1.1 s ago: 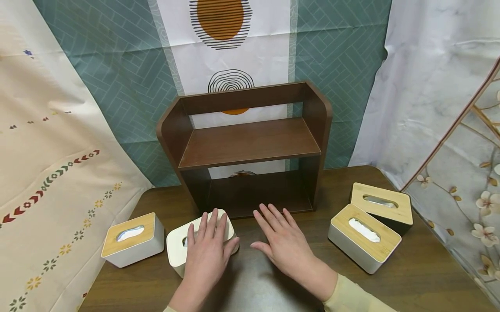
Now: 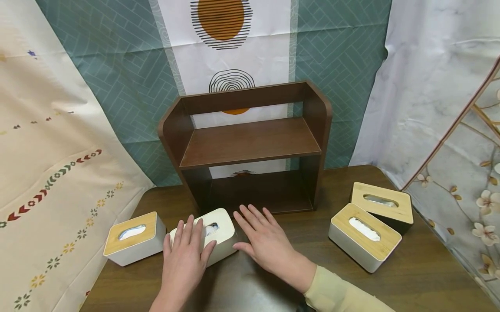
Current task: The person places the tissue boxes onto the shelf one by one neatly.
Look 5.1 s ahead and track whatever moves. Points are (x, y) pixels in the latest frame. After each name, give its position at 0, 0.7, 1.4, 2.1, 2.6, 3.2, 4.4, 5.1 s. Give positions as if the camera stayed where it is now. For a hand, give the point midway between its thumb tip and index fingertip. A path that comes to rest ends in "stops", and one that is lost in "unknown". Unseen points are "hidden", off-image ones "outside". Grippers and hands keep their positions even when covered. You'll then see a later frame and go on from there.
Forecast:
left hand: (206, 234) (196, 238) (189, 243) (187, 245) (187, 245) (186, 245) (192, 245) (200, 245)
right hand: (232, 230) (222, 236) (213, 241) (213, 243) (213, 243) (215, 239) (217, 238) (225, 238)

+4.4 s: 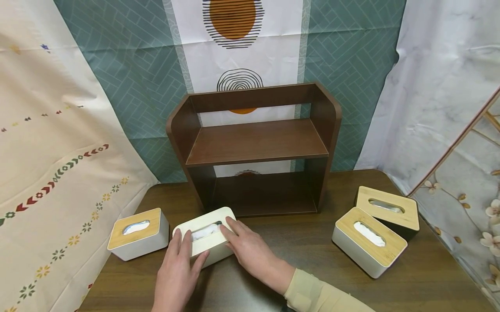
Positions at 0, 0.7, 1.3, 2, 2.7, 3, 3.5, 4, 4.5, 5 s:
cream rounded tissue box: (206, 237) (212, 236) (225, 230) (237, 219) (242, 210) (242, 205) (242, 198) (242, 195) stops
left hand: (196, 243) (204, 243) (216, 237) (227, 226) (233, 217) (232, 211) (233, 203) (233, 200) (232, 195) (230, 195)
right hand: (221, 237) (229, 237) (243, 234) (253, 223) (257, 214) (255, 208) (254, 202) (253, 198) stops

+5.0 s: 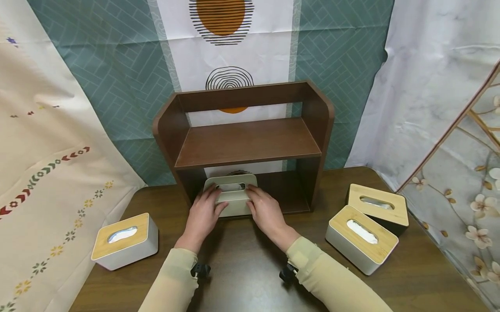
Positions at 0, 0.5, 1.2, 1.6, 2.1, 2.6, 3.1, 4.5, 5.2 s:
left hand: (222, 197) (221, 198) (221, 198) (221, 198) (221, 198) (224, 199) (238, 203) (283, 213) (305, 218)

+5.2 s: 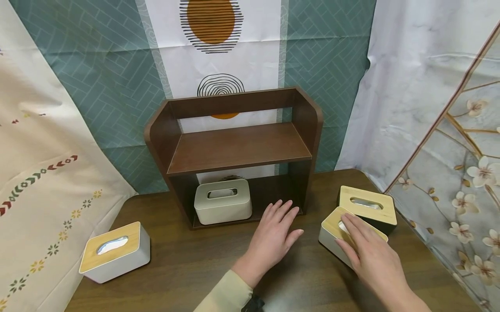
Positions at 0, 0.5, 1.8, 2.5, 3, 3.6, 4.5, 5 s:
white tissue box with bamboo lid: (352, 238) (352, 238) (352, 238) (355, 240) (346, 241) (332, 241) (316, 242) (316, 242)
left hand: (298, 220) (312, 223) (332, 228) (332, 231) (324, 235) (312, 240) (301, 240) (298, 240)
right hand: (337, 230) (348, 235) (361, 251) (359, 249) (352, 251) (342, 251) (328, 247) (330, 248)

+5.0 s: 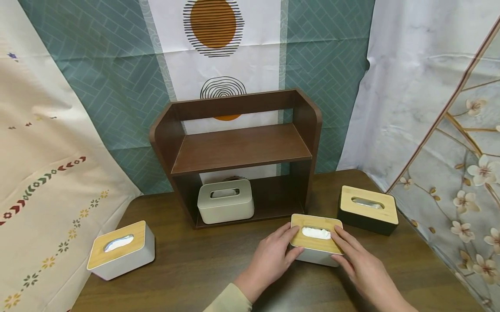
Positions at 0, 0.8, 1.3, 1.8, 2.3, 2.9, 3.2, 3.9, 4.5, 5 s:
white tissue box with bamboo lid: (316, 240) (312, 236) (305, 230) (296, 222) (288, 215) (283, 207) (282, 205) (281, 203) (279, 199) (279, 197)
left hand: (299, 238) (295, 236) (289, 231) (280, 225) (273, 218) (269, 208) (268, 207) (268, 206) (265, 204) (266, 202)
right hand: (330, 246) (324, 242) (317, 234) (308, 226) (300, 217) (294, 208) (292, 207) (289, 205) (288, 202) (288, 199)

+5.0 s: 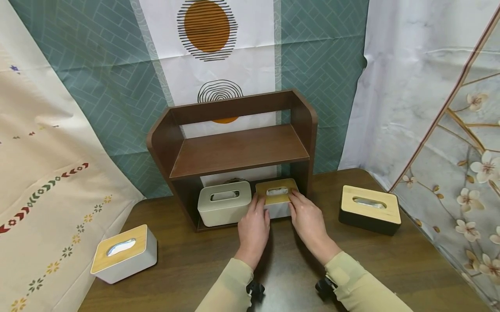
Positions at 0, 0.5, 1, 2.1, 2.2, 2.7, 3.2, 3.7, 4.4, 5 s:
left hand: (265, 204) (263, 204) (263, 204) (277, 208) (279, 209) (295, 214) (312, 217) (327, 216) (337, 213) (347, 211)
right hand: (287, 200) (287, 198) (288, 200) (299, 210) (302, 211) (316, 215) (333, 217) (351, 217) (369, 216) (375, 216)

